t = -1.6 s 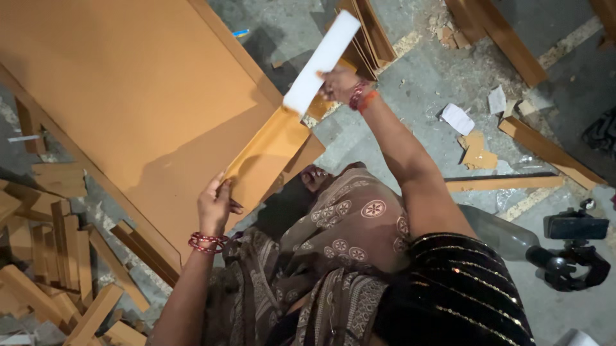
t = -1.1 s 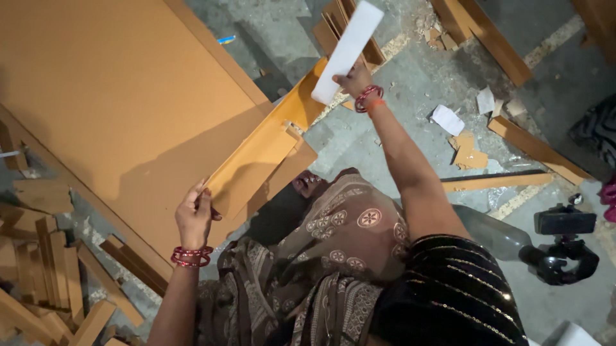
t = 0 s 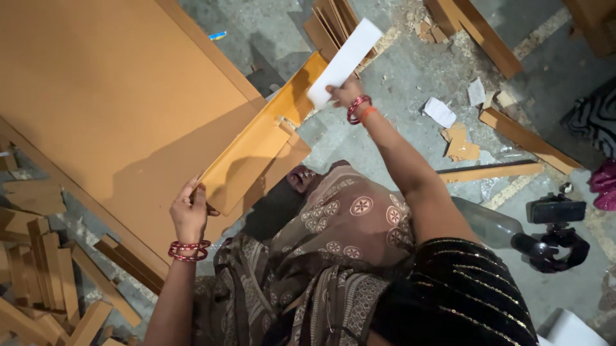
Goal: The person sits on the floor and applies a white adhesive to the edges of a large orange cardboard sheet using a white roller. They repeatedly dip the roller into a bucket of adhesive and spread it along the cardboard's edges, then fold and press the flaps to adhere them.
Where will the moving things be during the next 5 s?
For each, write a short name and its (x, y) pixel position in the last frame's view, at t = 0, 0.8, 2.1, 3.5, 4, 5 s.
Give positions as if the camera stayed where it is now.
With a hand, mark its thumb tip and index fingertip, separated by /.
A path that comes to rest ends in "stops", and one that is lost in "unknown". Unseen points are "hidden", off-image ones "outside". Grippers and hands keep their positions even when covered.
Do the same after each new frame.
white foam applicator strip: (345, 62) (367, 49) (337, 35) (341, 66) (355, 73) (292, 98)
notched folded orange cardboard strip: (267, 132) (269, 139) (271, 143) (263, 146) stops
right hand: (328, 88)/(331, 79) (345, 70)/(364, 58) (327, 53)/(326, 45) (324, 93)/(326, 84) (337, 86)/(339, 84) (278, 131)/(275, 125)

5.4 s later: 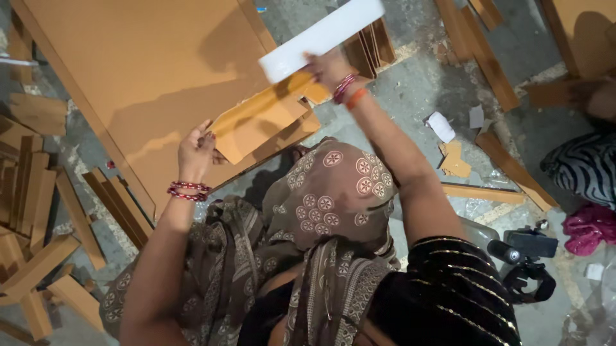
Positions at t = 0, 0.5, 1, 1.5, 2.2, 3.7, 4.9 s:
white foam applicator strip: (321, 37) (375, 50) (341, 47) (300, 57) (255, 67) (306, 49) (323, 32)
notched folded orange cardboard strip: (277, 107) (279, 105) (273, 111) (273, 116) (269, 112) (269, 122) (264, 105)
left hand: (212, 135)/(209, 123) (211, 136)/(213, 130) (210, 139)/(212, 133) (212, 133)/(217, 129) (213, 127)/(217, 120) (219, 151)/(226, 136) (197, 135)/(198, 126)
right hand: (306, 57)/(306, 55) (349, 63)/(358, 57) (318, 67)/(325, 62) (280, 86)/(281, 84) (244, 97)/(250, 82) (299, 78)/(300, 53) (315, 43)/(320, 35)

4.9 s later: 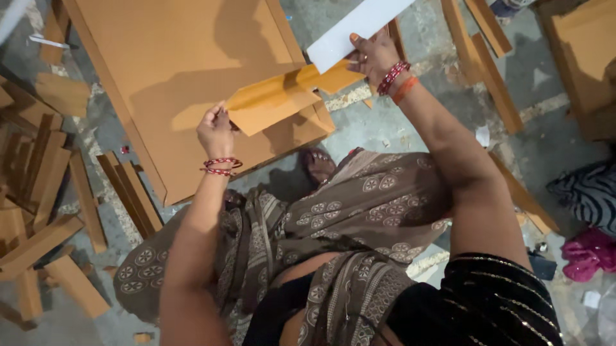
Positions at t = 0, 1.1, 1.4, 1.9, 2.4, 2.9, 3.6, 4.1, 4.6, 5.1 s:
white foam applicator strip: (360, 27) (327, 53) (333, 57) (306, 57) outside outside outside outside (397, 13) outside
notched folded orange cardboard strip: (292, 91) (295, 100) (290, 103) (295, 96) (289, 82) (289, 83) (283, 73) (288, 81) (288, 89) (295, 88)
left hand: (224, 112)/(225, 104) (234, 118)/(242, 114) (237, 122)/(243, 117) (237, 116)/(241, 108) (236, 115)/(238, 109) (225, 120)/(227, 109) (207, 105)/(210, 98) (205, 114)/(208, 107) stops
right hand: (352, 36)/(357, 30) (319, 85)/(327, 69) (314, 93)/(316, 86) (290, 96)/(288, 87) (335, 10)/(344, 0) outside outside (401, 6)/outside (409, 9)/outside outside

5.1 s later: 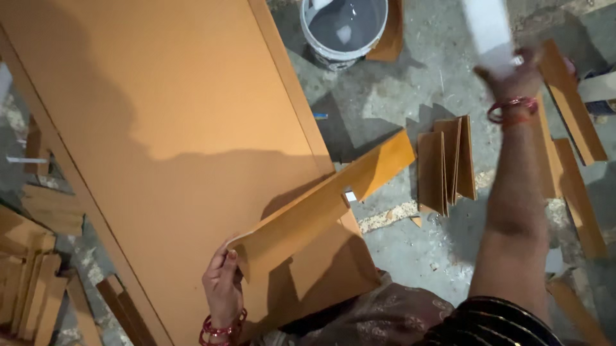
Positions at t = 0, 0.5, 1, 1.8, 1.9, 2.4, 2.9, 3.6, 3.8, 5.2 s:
white foam applicator strip: (488, 27) (383, 12) (321, 1) (324, 5) (322, 4) (344, 14) (365, 15) (398, 29) (423, 32) (359, 127)
notched folded orange cardboard strip: (325, 205) (321, 204) (322, 200) (321, 201) (320, 200) (321, 200) (325, 194) (337, 167) (344, 159) (331, 171)
left hand: (231, 253)/(234, 236) (232, 250)/(236, 234) (236, 249)/(238, 232) (237, 245)/(241, 229) (237, 246)/(241, 230) (239, 246)/(244, 231) (241, 242)/(242, 225) (260, 223)/(254, 203) (274, 210)/(264, 190) (306, 200)/(295, 190)
right hand: (478, 72)/(520, 52) (431, 18)/(417, 1) outside (340, 11)/(331, 9) (341, 10)/(334, 10) (348, 11)/outside outside (436, 63)/(429, 63) (472, 57)/(463, 54) (352, 140)/(363, 115)

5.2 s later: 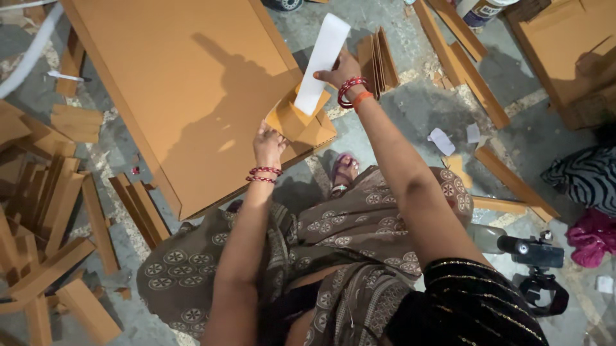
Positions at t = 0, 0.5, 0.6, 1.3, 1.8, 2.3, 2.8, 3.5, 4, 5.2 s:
white foam applicator strip: (321, 63) (325, 73) (327, 70) (326, 67) (340, 60) (343, 59) (332, 59) (354, 59) (360, 58) (325, 87)
notched folded orange cardboard strip: (298, 108) (303, 108) (303, 109) (305, 105) (305, 91) (307, 94) (312, 96) (315, 93) (311, 89) (298, 99)
left hand: (276, 132)/(267, 123) (273, 136)/(272, 130) (274, 138)/(272, 129) (272, 134)/(270, 126) (276, 133)/(273, 122) (276, 130)/(274, 120) (275, 133)/(275, 121) (278, 135)/(278, 122) (277, 131)/(278, 117) (248, 103)/(277, 114)
right hand: (316, 76)/(325, 56) (316, 92)/(322, 80) (317, 91)/(324, 82) (316, 94)/(325, 86) (327, 78)/(331, 79) (327, 75)/(333, 74) (322, 79)/(329, 70) (341, 77)/(352, 71) (345, 76)/(356, 66) (309, 104)/(312, 102)

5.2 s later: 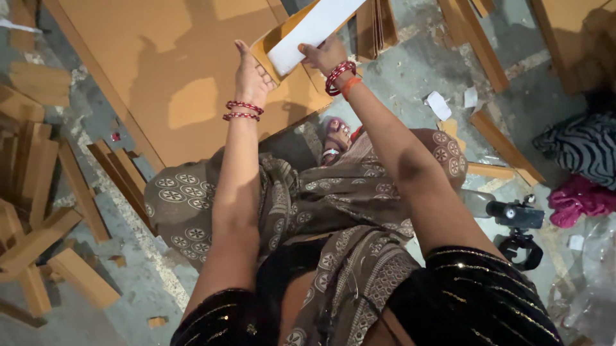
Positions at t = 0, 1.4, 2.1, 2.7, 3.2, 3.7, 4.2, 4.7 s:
white foam applicator strip: (318, 26) (330, 18) (322, 22) (346, 5) (329, 23) (332, 7) (343, 25) (325, 46)
notched folded orange cardboard strip: (289, 38) (295, 60) (293, 74) (295, 52) (294, 67) (295, 56) (294, 47) (296, 45)
left hand: (234, 40)/(266, 55) (257, 70)/(258, 58) (262, 76)/(263, 57) (255, 71)/(259, 58) (258, 74)/(259, 61) (247, 74)/(251, 62) (252, 74)/(259, 72) (253, 72)/(262, 71)
right hand: (301, 46)/(304, 44) (304, 40)/(306, 42) (288, 46)/(291, 48) (327, 21)/(334, 16) (301, 47)/(302, 50) (311, 25)/(313, 24) (321, 50)/(326, 45) (301, 75)/(303, 74)

